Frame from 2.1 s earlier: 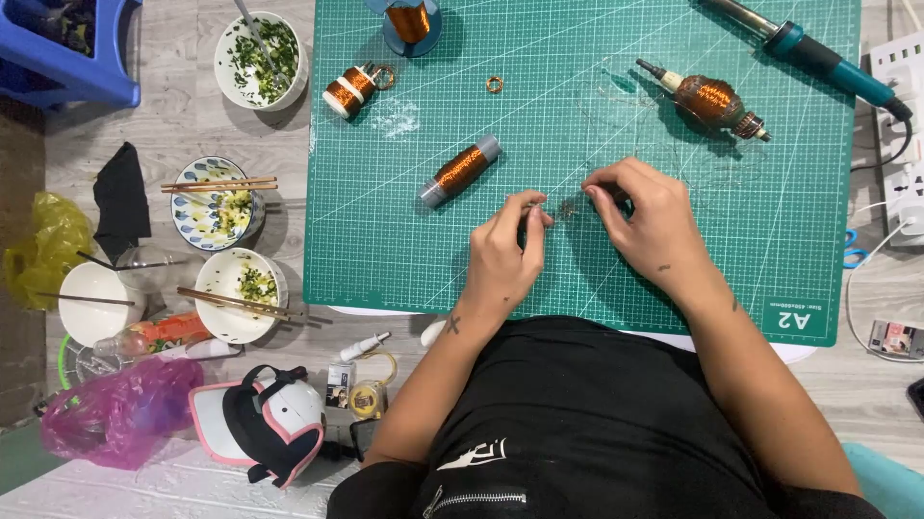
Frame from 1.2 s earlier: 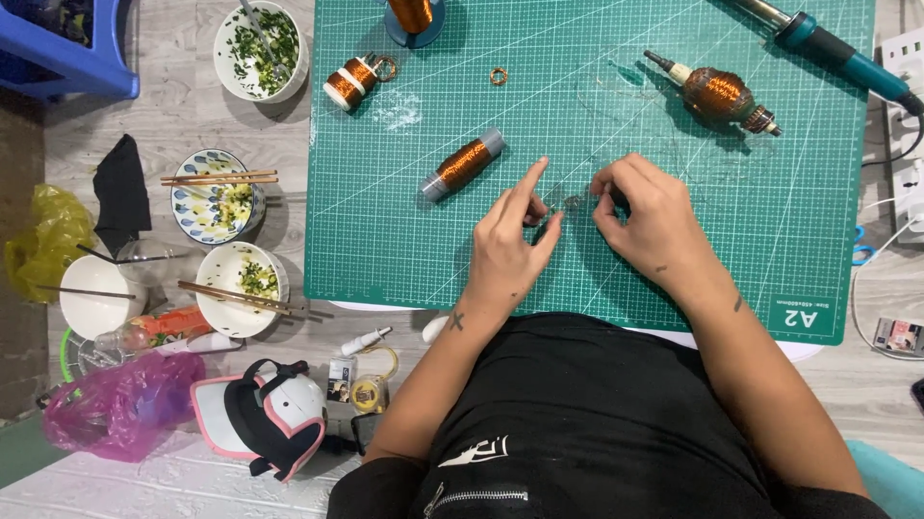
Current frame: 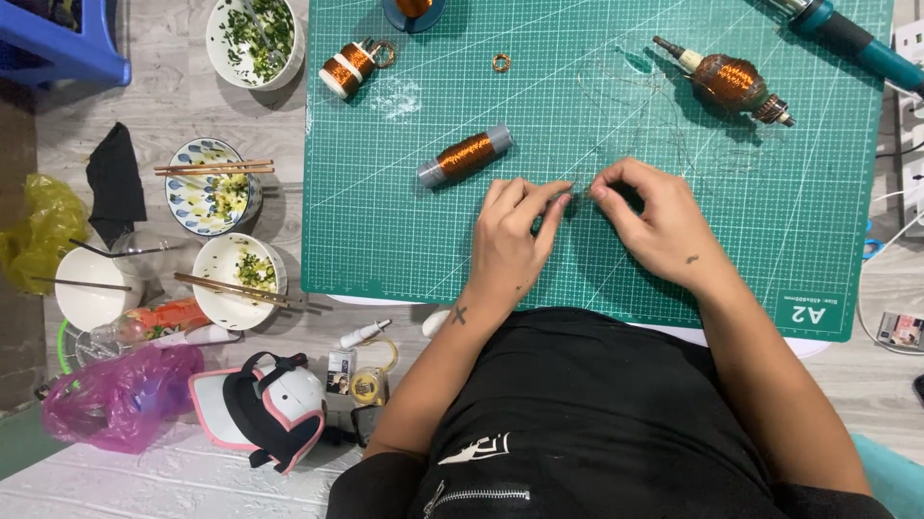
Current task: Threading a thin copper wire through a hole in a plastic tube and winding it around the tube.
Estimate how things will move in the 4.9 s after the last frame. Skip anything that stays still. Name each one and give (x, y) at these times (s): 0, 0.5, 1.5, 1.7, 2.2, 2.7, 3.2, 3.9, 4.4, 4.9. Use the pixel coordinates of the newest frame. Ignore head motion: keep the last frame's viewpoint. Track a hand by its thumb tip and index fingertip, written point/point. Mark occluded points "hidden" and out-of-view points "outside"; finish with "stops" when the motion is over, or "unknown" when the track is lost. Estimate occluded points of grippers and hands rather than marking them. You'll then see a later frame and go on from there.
right hand: (598, 190)/(591, 195) (614, 184)/(605, 194) (590, 190)/(580, 180) (598, 187)/(590, 178) (606, 183)/(601, 180) (601, 198)/(593, 190) (598, 188)/(585, 165) (576, 216)/(574, 189) (588, 197)/(580, 189) (586, 205)/(581, 185)

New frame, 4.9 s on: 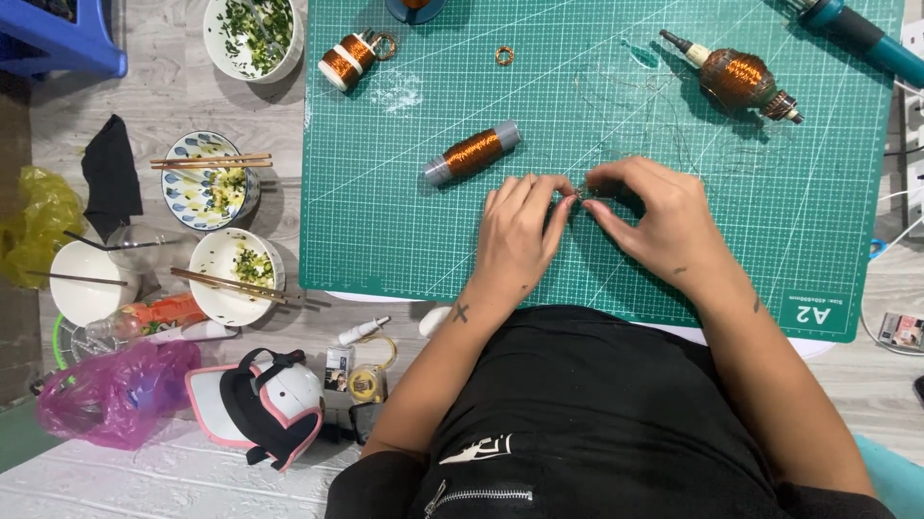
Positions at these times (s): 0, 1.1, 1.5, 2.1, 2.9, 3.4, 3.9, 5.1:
grey plastic tube wound with copper wire: (472, 151) (472, 151) (472, 151) (472, 151) (472, 151) (472, 151) (472, 151) (455, 132)
tangled thin copper wire: (583, 192) (589, 205) (588, 204) (585, 204) (583, 202) (572, 197) (571, 194) (564, 194)
left hand: (570, 200)/(571, 191) (574, 201)/(572, 204) (571, 201)/(571, 199) (567, 200)/(569, 194) (572, 201)/(556, 154) (565, 198)/(560, 156) (564, 201)/(573, 179) (462, 149)/(447, 115)
right hand: (592, 202)/(587, 181) (596, 178)/(588, 181) (600, 176)/(592, 178) (606, 186)/(585, 191) (599, 195)/(590, 191) (580, 204)/(583, 196) (582, 199)/(580, 193) (588, 202)/(586, 209)

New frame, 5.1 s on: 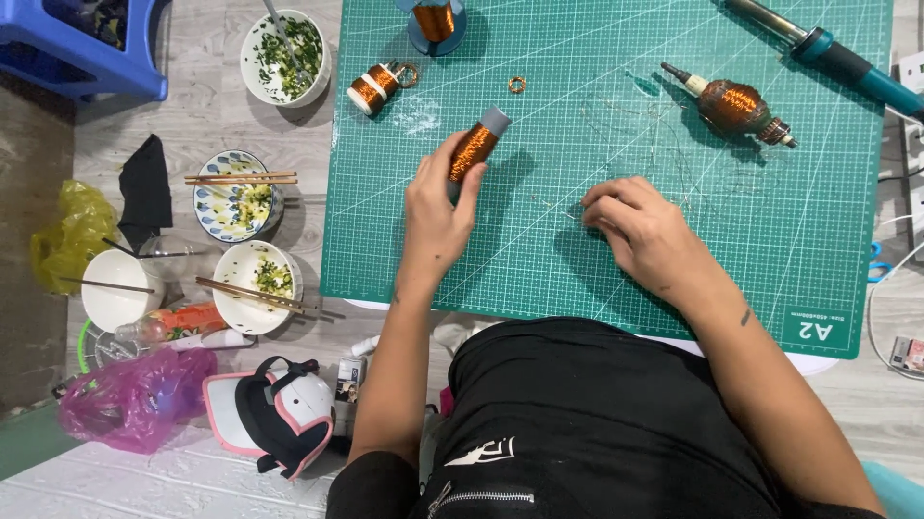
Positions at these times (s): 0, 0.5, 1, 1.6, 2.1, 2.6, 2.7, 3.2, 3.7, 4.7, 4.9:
grey plastic tube wound with copper wire: (472, 151) (465, 144) (511, 148) (496, 155) (522, 170) (517, 146) (516, 150) (528, 201) (541, 219) (499, 148) (494, 154)
tangled thin copper wire: (572, 211) (575, 169) (551, 172) (544, 183) (556, 186) (557, 183) (557, 176) hidden hidden (559, 158) (562, 162)
left hand: (477, 167)/(464, 137) (465, 162)/(477, 132) (513, 167)/(520, 131) (500, 161)/(503, 132) (545, 187)/(501, 160) (532, 162)/(514, 132) (525, 164)/(521, 132) (558, 222)/(551, 221) (556, 239)/(540, 233) (517, 139)/(534, 154) (524, 153)/(531, 158)
right hand: (594, 218)/(592, 224) (630, 226)/(615, 186) (553, 190)/(554, 160) (569, 181)/(556, 182) (569, 189)/(559, 188) (570, 197)/(567, 190) (578, 188)/(571, 188) (581, 195)/(572, 186) (562, 200)/(574, 202) (598, 179)/(596, 116) (600, 170)/(596, 138)

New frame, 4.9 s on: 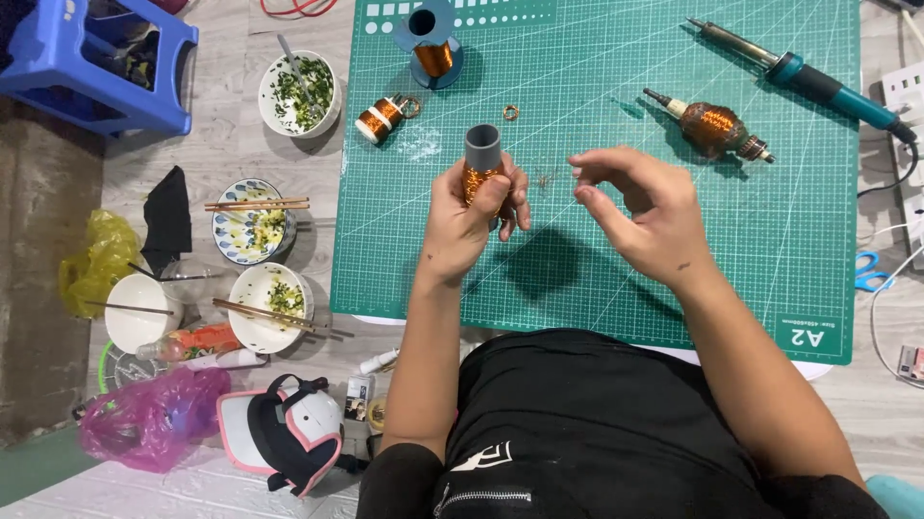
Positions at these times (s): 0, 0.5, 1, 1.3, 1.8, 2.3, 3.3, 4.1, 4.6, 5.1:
grey plastic tube wound with copper wire: (482, 176) (477, 182) (492, 180) (505, 177) (524, 185) (545, 203) (505, 207) (485, 189) (495, 197) (497, 223)
tangled thin copper wire: (544, 182) (542, 176) (545, 151) (560, 169) (563, 173) (561, 182) (557, 202) (543, 182) (560, 185) (565, 200)
left hand: (509, 175)/(517, 178) (520, 177)/(506, 180) (536, 163)/(524, 171) (546, 165)/(540, 165) (553, 185)/(538, 183) (561, 203)/(548, 192) (553, 192)/(531, 200) (521, 164)/(514, 178) (535, 175)/(525, 188) (546, 196)/(525, 210)
right hand: (580, 188)/(575, 159) (581, 183)/(576, 184) (574, 184)/(563, 184) (579, 180)/(568, 180) (566, 196)/(575, 168) (583, 175)/(584, 180) (603, 199)/(563, 203) (568, 198)/(566, 196) (582, 196)/(567, 211) (580, 204)/(573, 187)

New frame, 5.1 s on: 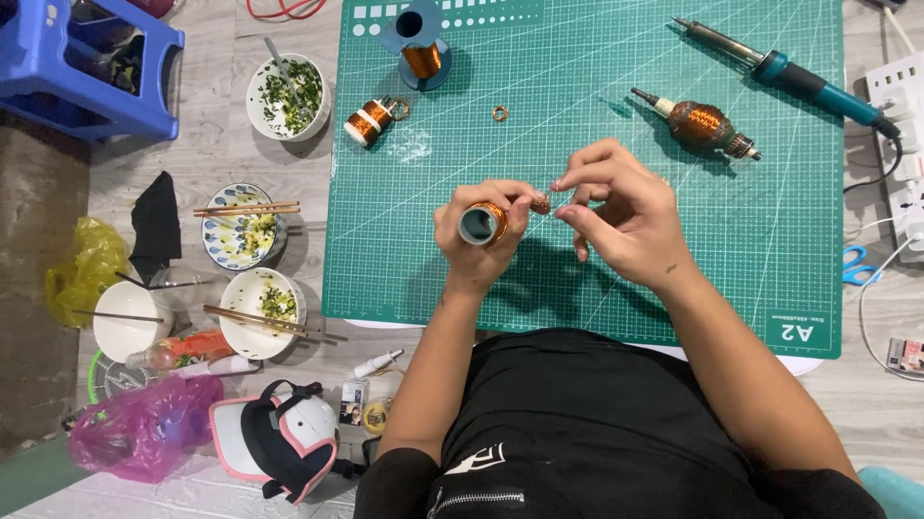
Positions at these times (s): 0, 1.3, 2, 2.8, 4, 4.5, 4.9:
grey plastic tube wound with copper wire: (484, 223) (496, 262) (482, 260) (487, 261) (468, 248) (473, 235) (473, 232)
tangled thin copper wire: (552, 199) (560, 232) (557, 226) (553, 223) (545, 222) (550, 208) (551, 203)
left hand: (532, 195)/(511, 210) (555, 240)/(530, 251) (540, 230)/(520, 248) (541, 219)/(518, 244) (531, 217)/(502, 239) (524, 216)/(506, 223) (524, 213)/(507, 220)
right hand: (566, 203)/(559, 186) (569, 219)/(573, 240) (584, 203)/(584, 222) (580, 208)/(565, 215) (616, 191)/(612, 206) (657, 140)/(657, 146) (647, 162)/(634, 156)

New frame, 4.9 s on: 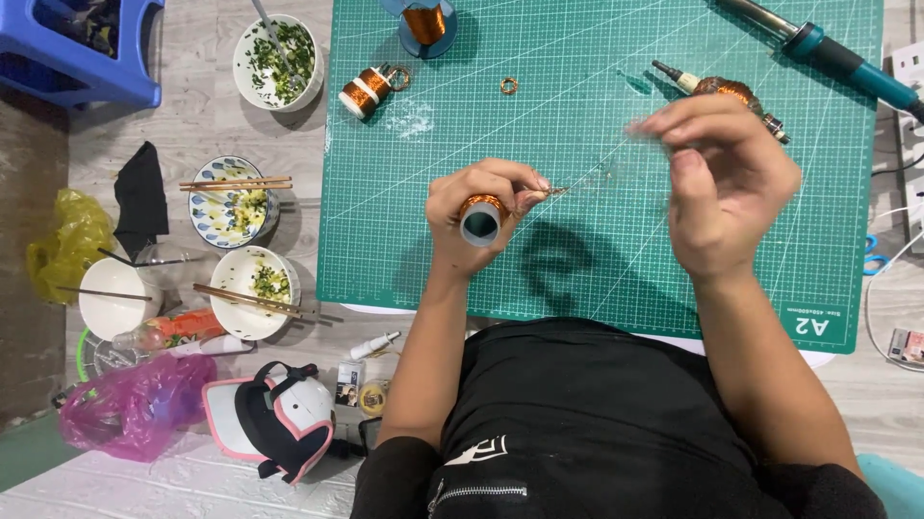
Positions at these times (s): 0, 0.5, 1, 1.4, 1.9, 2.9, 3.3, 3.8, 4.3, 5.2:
grey plastic tube wound with copper wire: (482, 218) (494, 221) (499, 237) (493, 238) (488, 247) (498, 270) (501, 280) (502, 281) (513, 276) (509, 266)
tangled thin copper wire: (570, 187) (565, 198) (573, 201) (573, 212) (575, 225) (580, 240) (581, 240) (583, 242) (588, 242) (576, 214)
left hand: (539, 198)/(520, 205) (551, 208)/(535, 207) (547, 207)/(533, 219) (550, 213)/(533, 223) (558, 230)/(533, 236) (563, 244)/(543, 248) (558, 248)/(546, 252) (559, 251)/(547, 255) (570, 252)/(561, 253) (558, 226)/(540, 235)
right hand: (682, 144)/(667, 136) (564, 198)/(582, 189) (591, 197)/(617, 196) (585, 200)/(626, 202) (589, 219)/(631, 241) (594, 231)/(638, 257) (592, 238)/(621, 253) (592, 221)/(599, 227) (592, 217)/(605, 228) (579, 222)/(608, 205)

